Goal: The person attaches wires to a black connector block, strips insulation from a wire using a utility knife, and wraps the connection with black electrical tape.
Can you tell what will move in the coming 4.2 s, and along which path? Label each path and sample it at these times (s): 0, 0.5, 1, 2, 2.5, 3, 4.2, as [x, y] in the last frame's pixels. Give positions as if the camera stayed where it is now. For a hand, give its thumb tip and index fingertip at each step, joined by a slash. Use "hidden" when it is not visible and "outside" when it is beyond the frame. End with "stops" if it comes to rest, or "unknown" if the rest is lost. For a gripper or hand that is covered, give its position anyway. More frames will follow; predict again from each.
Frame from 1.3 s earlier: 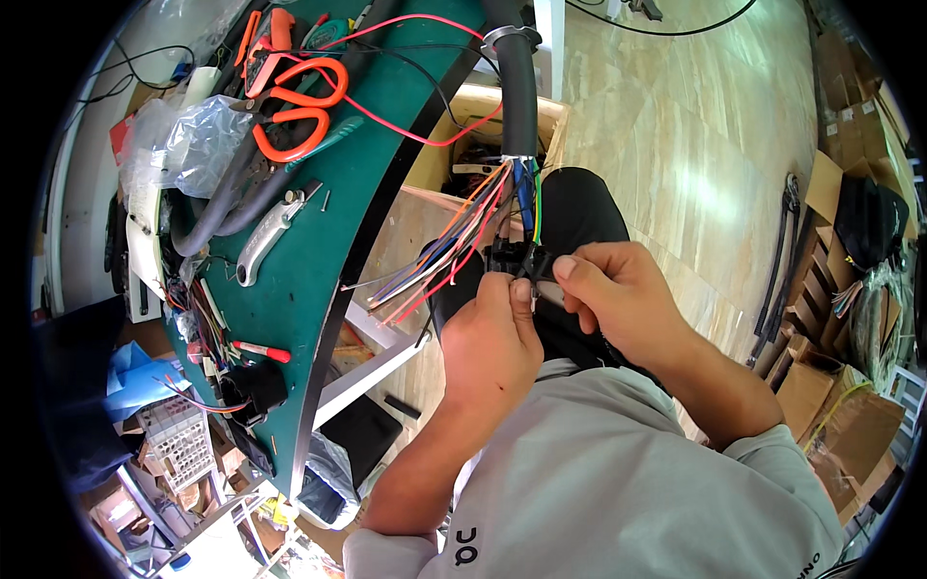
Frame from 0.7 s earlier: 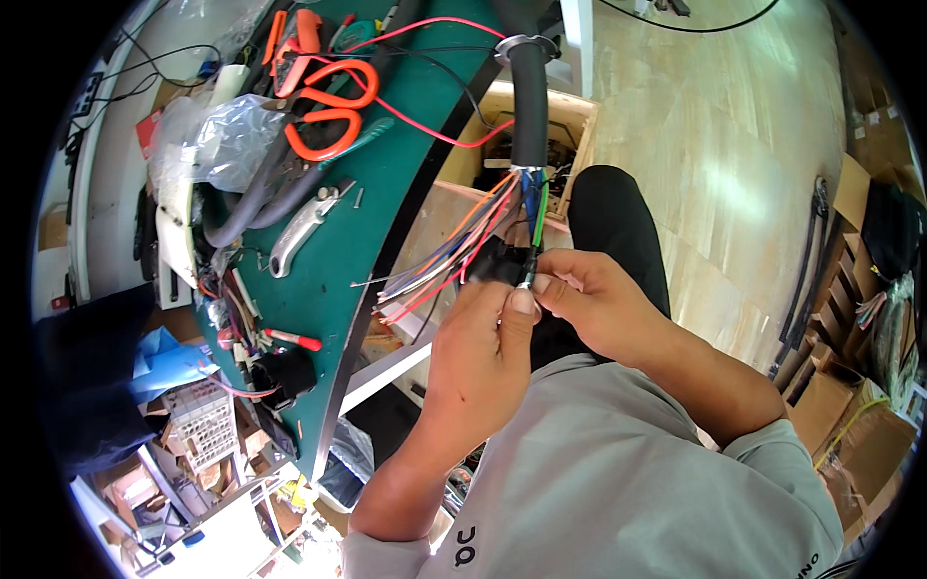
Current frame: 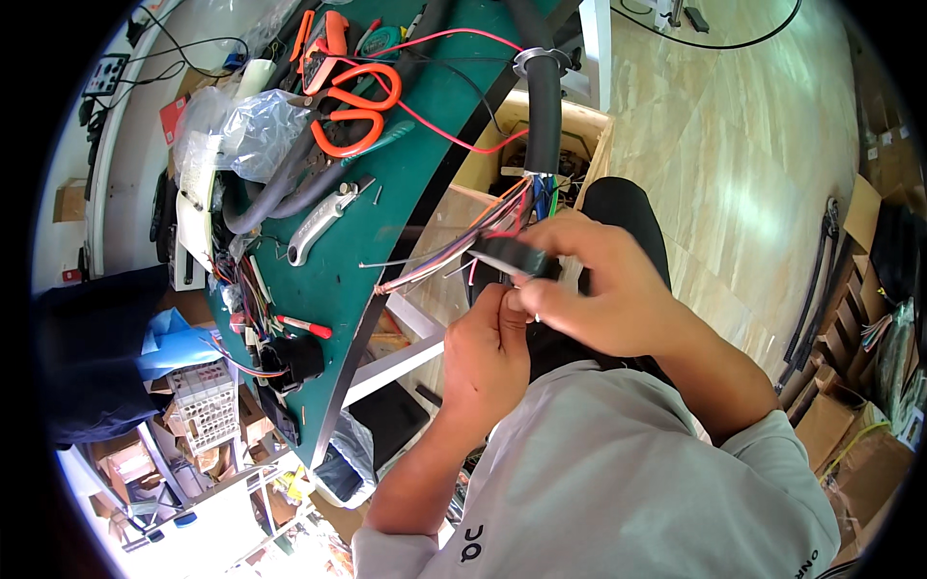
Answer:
black electrical tape roll: [514, 256] [568, 273] [545, 273] [497, 272] [561, 284] hidden [557, 290]
left hand: [519, 297]/[520, 311] [528, 292]/[516, 309] [528, 289]/[520, 313] [526, 315]/[518, 297] [534, 295]/[525, 311] [512, 283]/[529, 319] [536, 262]/[528, 279]
right hand: [528, 292]/[536, 275] [543, 278]/[573, 308] [545, 281]/[561, 320] [499, 286]/[509, 263] [542, 271]/[583, 310] [543, 293]/[550, 315] [547, 304]/[571, 326]

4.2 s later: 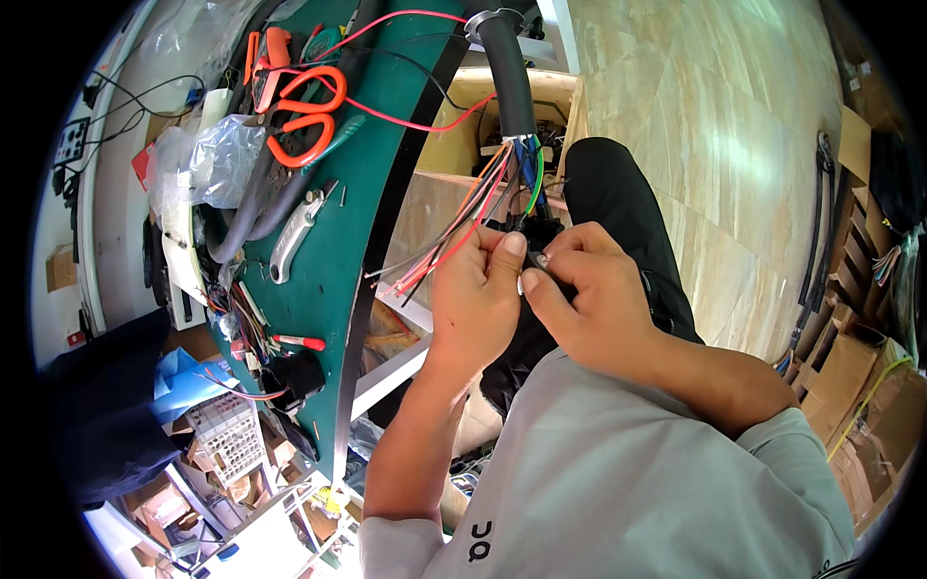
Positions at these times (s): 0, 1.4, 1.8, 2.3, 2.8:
black electrical tape roll: [542, 265] [628, 253] [374, 196] [313, 282] [313, 282]
thick black cable with colored wires and connector block: [521, 159] [535, 153] [522, 173] [512, 219] [535, 152]
left hand: [514, 239]/[510, 258] [547, 248]/[519, 204] [543, 221]/[541, 220] [562, 244]/[552, 230] [597, 284]/[581, 262]
right hand: [530, 282]/[562, 301] [634, 254]/[630, 254] [383, 217]/[372, 194] [316, 273]/[285, 267] [612, 238]/[596, 247]

